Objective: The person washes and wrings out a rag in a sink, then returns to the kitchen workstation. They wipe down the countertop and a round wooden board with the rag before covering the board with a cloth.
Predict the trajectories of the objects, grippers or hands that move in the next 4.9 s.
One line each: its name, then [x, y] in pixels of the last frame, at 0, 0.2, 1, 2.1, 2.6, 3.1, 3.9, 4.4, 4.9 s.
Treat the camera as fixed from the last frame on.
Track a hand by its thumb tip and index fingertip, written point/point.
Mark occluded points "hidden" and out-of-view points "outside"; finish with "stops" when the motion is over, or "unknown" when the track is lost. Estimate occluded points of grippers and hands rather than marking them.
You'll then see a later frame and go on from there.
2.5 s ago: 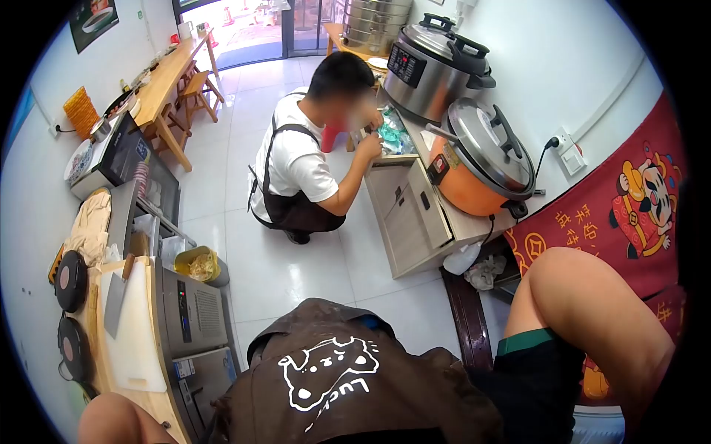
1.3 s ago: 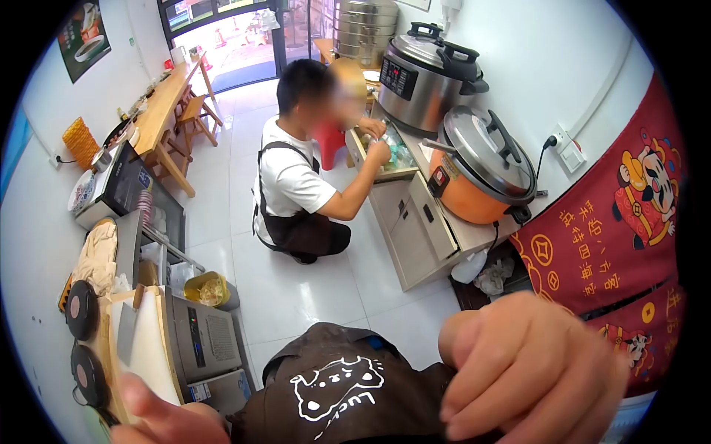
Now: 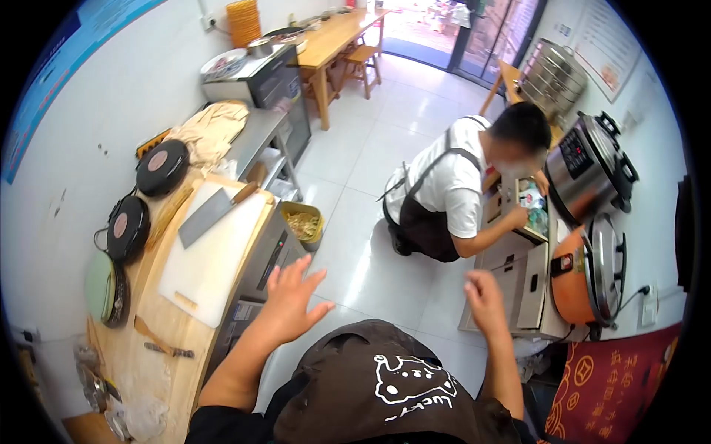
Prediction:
large black electric griddle: [162, 166] [162, 166] [162, 166] [162, 166] [161, 167] [158, 166] [152, 177] stops
left hand: [328, 306]/[322, 275] [318, 313]/[309, 287] [311, 217]/[294, 212] [183, 170]/[191, 174] [143, 207]/[157, 216] [135, 214]/[144, 216] [128, 227]/[139, 229] [130, 252]/[134, 254] [139, 240]/[140, 244]
right hand: [469, 288]/[469, 277] [435, 321]/[437, 311] [351, 132]/[347, 134] [194, 119]/[193, 125] [179, 139]/[182, 146] [171, 143]/[173, 141] [164, 153]/[165, 151] [163, 151]/[166, 152] [165, 147]/[166, 149]

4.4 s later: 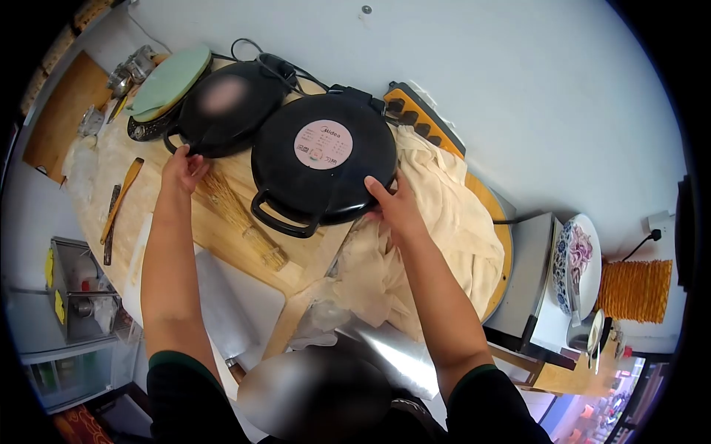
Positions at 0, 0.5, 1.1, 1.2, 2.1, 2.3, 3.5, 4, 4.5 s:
smaller black electric griddle: [230, 105] [220, 119] stops
cream cloth: [433, 233] [433, 233] [433, 233] [433, 233] [429, 260] [402, 321] [329, 418] [308, 422] [329, 426]
round wooden board: [472, 239] [472, 239] [472, 239] [472, 239] [472, 239] [472, 239] [453, 260] [438, 337] [430, 409]
left hand: [188, 145]/[190, 150] [191, 168]/[194, 166] [188, 151]/[199, 158] [191, 165]/[199, 172] [364, 345]/[356, 320] [382, 397]/[391, 364] outside/[321, 431] outside/[296, 432] outside/[329, 441]
right hand: [368, 178]/[387, 170] [376, 185]/[396, 170] [378, 186]/[388, 179] [411, 197]/[413, 197] [492, 258]/[489, 236] [396, 436]/[384, 426] [500, 313]/[489, 303] [488, 387]/[480, 371] outside

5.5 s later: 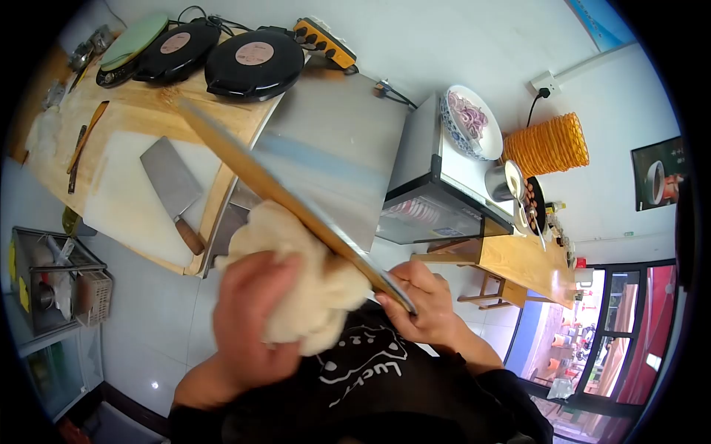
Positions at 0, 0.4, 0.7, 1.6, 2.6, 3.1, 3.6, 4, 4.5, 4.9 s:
cream cloth: [302, 280] [264, 281] [257, 338] [258, 294] [200, 394] [178, 394] [169, 178] [195, 174] stops
round wooden board: [294, 205] [406, 134] [418, 104] [472, 128] [161, 204] [169, 179] [160, 176] stops
left hand: [294, 311]/[296, 260] [264, 303]/[258, 291] [247, 328]/[242, 317] [258, 299]/[252, 287] [161, 441]/[159, 403] [124, 441]/[126, 411] [61, 229]/[54, 206] [103, 325]/[94, 317] [80, 355]/[80, 353] [55, 331]/[53, 331]
right hand: [380, 298]/[377, 270] [514, 201]/[513, 192] [473, 146]/[477, 138] [529, 174]/[522, 164] [212, 191]/[206, 193] [226, 176]/[233, 176] [154, 232]/[142, 202] [166, 182]/[170, 144] [67, 304]/[58, 292] [53, 293]/[53, 285]

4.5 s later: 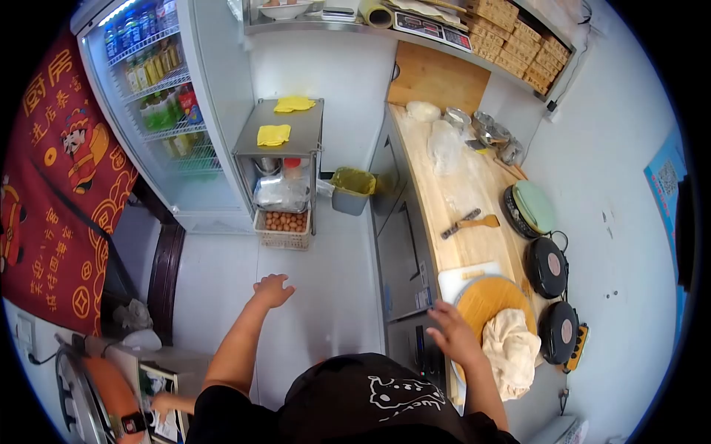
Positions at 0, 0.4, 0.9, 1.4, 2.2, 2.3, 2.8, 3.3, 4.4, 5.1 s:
yellow rag: [273, 135] [273, 135] [278, 130] [341, 182] outside outside outside outside [560, 375] [559, 361]
left hand: [294, 287]/[285, 276] [286, 223]/[276, 212] [283, 143]/[279, 132] [342, 185]/[348, 181] [367, 443]/[365, 443] [379, 433]/[381, 436] outside outside/[473, 443] [490, 439]/[493, 432] [484, 437]/[488, 430]
right hand: [432, 330]/[435, 312] [389, 269]/[390, 261] [349, 269]/[356, 273] [348, 278]/[354, 284] outside outside outside outside [553, 372]/[559, 368] [552, 359]/[558, 351]

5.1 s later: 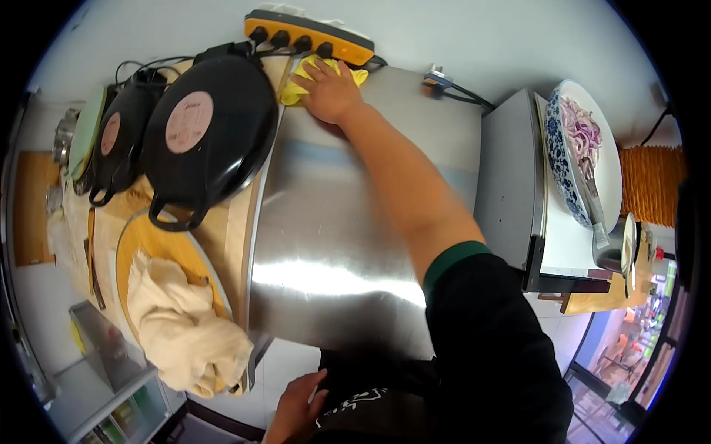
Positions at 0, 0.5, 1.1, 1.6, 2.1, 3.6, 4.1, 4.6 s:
yellow rag: [317, 80] [288, 250] [451, 202] [354, 216] [426, 324] [307, 267] [273, 254] [391, 215]
left hand: [326, 394]/[323, 374] [322, 438]/[319, 420] [329, 441]/[325, 425] [339, 432]/[336, 412] outside/[319, 440] [305, 430]/[300, 414] [299, 441]/[294, 426] [309, 432]/[307, 416]
right hand: [304, 98]/[297, 75] [289, 276]/[262, 260] [438, 223]/[440, 195] [339, 236]/[331, 221] [419, 332]/[415, 314] [320, 290]/[307, 269] [278, 282]/[274, 260] [404, 229]/[399, 206]

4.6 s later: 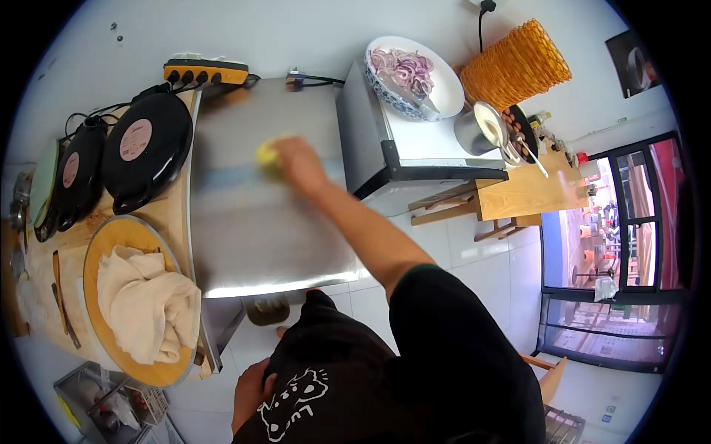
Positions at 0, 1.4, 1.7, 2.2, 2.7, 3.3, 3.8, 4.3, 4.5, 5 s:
cream cloth: [147, 304] [147, 304] [146, 300] hidden outside [264, 426] outside outside [389, 443] [397, 435]
round wooden board: [139, 301] [139, 301] [139, 301] [139, 301] [135, 316] [166, 361] outside [311, 441] [319, 416] [333, 409]
yellow rag: [270, 159] [238, 312] [264, 301] [216, 312] [198, 320] [260, 396] [298, 402] [279, 403] [318, 412] [283, 401]
left hand: [274, 377]/[266, 360] [220, 387]/[199, 372] [138, 339]/[115, 322] unknown
right hand: [281, 165]/[274, 153] [255, 309]/[236, 307] [265, 291]/[262, 296] [192, 297]/[203, 301] [167, 313]/[172, 311] [228, 400]/[220, 390] [326, 380]/[309, 401] [294, 392]/[284, 408] [324, 402]/[318, 417] [294, 397]/[282, 404]

